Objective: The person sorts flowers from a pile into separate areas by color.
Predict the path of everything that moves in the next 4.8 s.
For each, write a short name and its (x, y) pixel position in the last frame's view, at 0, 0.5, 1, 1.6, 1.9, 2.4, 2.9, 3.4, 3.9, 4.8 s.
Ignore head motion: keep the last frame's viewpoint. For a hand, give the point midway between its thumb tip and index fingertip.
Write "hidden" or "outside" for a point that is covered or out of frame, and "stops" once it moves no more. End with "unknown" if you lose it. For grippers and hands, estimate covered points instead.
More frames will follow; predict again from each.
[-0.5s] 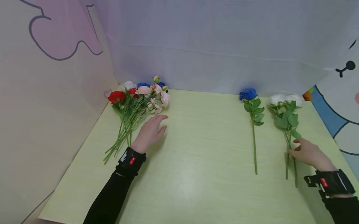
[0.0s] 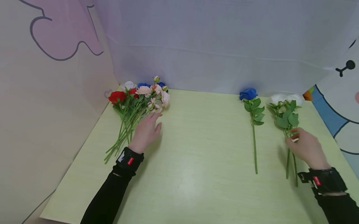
left hand: (161, 119) (152, 116) (142, 115) (135, 115) (131, 118) (134, 124) (134, 127) (132, 127) (133, 127) (135, 124)
right hand: (288, 135) (273, 127) (247, 120) (210, 115) (199, 117) (187, 125) (183, 127) stops

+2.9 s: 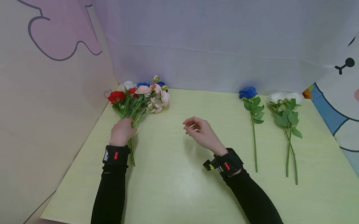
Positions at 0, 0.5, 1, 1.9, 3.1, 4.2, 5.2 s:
dark blue rose: (162, 85) (162, 85) (162, 85) (161, 86) (174, 74) (223, 90) (232, 92)
left hand: (134, 127) (132, 127) (133, 127) (135, 124) (150, 109) (194, 127) (187, 121)
right hand: (183, 127) (182, 127) (181, 127) (182, 127) (184, 125) (199, 111) (220, 114)

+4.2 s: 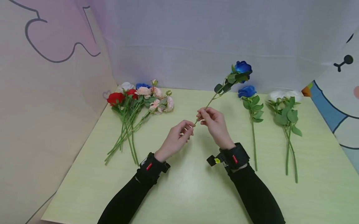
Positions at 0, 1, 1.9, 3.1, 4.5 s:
dark blue rose: (222, 90) (230, 92) (260, 99) (257, 111) (251, 110)
left hand: (193, 128) (186, 122) (177, 121) (177, 122) (173, 121)
right hand: (199, 111) (220, 114) (260, 120) (252, 128) (249, 116)

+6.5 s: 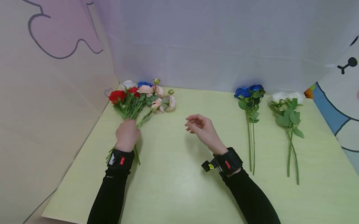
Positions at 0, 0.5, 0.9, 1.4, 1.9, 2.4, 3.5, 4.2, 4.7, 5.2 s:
pink peony stem: (155, 109) (155, 109) (155, 108) (157, 107) (159, 104) (161, 103) (151, 94) stops
left hand: (135, 130) (133, 132) (133, 130) (135, 129) (141, 123) (143, 122) (146, 119) (149, 118) stops
right hand: (186, 121) (186, 122) (186, 122) (187, 123) (187, 123) (186, 124) (183, 128) (160, 146) (160, 142) (155, 151)

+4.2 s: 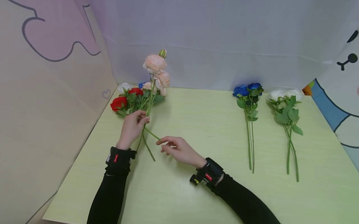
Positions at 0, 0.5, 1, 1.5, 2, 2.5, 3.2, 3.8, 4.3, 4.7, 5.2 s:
pink peony stem: (152, 93) (154, 93) (152, 93) (143, 94) (148, 105) (149, 107) stops
left hand: (148, 117) (149, 117) (149, 117) (148, 116) (148, 121) (136, 120) (137, 134) (137, 135) (137, 126) (145, 129) (144, 130)
right hand: (159, 144) (159, 140) (154, 148) (156, 150) (157, 152) (159, 151) (153, 159) (150, 152) (158, 128) (153, 129) (153, 129)

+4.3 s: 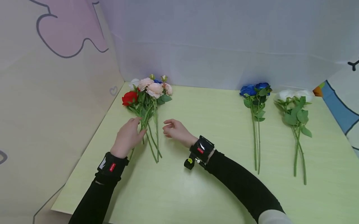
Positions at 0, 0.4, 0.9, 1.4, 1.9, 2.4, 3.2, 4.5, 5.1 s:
pink peony stem: (155, 106) (155, 106) (157, 106) (159, 106) (168, 101) (192, 95) (224, 106) (223, 113) (223, 113)
left hand: (143, 125) (150, 127) (149, 128) (149, 128) (154, 124) (172, 116) (192, 120) (192, 125) (184, 123)
right hand: (163, 127) (159, 128) (159, 128) (162, 126) (170, 123) (192, 119) (223, 127) (225, 131) (222, 123)

